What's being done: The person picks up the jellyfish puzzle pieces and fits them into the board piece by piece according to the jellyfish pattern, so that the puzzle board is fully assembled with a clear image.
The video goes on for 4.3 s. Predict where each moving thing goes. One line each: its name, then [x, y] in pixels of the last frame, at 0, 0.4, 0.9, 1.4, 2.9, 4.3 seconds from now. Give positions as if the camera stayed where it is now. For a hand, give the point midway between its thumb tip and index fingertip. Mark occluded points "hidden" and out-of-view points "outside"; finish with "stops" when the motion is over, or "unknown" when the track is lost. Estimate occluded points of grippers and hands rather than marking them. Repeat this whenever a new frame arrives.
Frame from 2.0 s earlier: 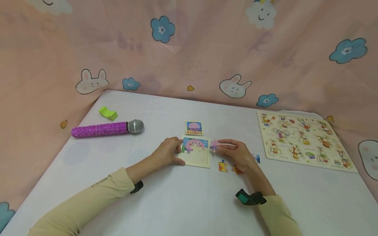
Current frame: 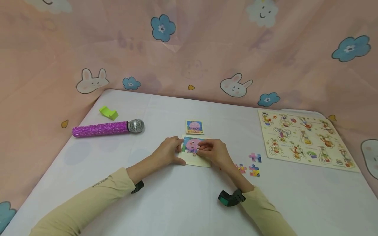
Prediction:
right hand: [203, 149] [203, 149] [204, 149] [208, 147] [254, 149] [265, 157]

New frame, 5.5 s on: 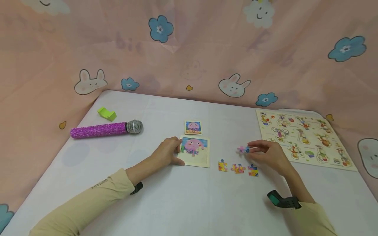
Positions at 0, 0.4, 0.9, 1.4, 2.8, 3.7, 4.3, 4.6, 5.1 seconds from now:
pink and blue puzzle piece: [243, 150] [234, 147] [222, 147] [209, 149] [202, 150] stops
right hand: [253, 150] [243, 146] [232, 147] [219, 149] [210, 150] [208, 148] [211, 147] [222, 148] [230, 163]

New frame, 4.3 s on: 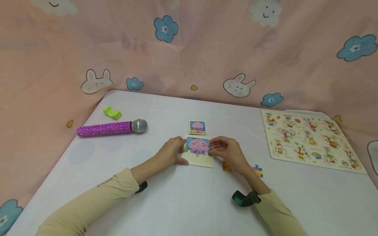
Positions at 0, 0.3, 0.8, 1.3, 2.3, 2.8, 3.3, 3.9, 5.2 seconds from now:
yellow corner puzzle piece with blue tab: [226, 167] [226, 167] [226, 167] [227, 166] [223, 160] [210, 158] [196, 156] [188, 156] [188, 157]
right hand: [215, 147] [226, 148] [235, 164] [235, 166] [233, 160] [219, 158] [205, 156] [196, 156] [208, 153]

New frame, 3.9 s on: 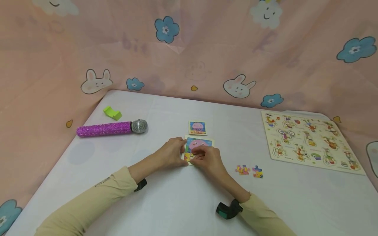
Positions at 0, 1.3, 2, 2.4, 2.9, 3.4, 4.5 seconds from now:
orange and pink puzzle piece: [243, 170] [243, 170] [243, 170] [243, 170] [235, 167] [222, 162] [197, 158]
right hand: [196, 157] [208, 153] [247, 164] [249, 168] [242, 166] [229, 162] [205, 157]

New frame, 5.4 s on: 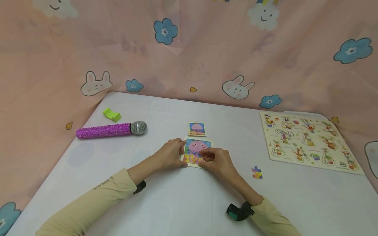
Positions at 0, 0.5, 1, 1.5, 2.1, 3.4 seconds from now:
purple, yellow and blue corner puzzle piece: [257, 173] [257, 173] [257, 173] [256, 173] [241, 164] [206, 161]
right hand: [204, 158] [218, 155] [249, 163] [264, 171] [250, 164] [215, 160]

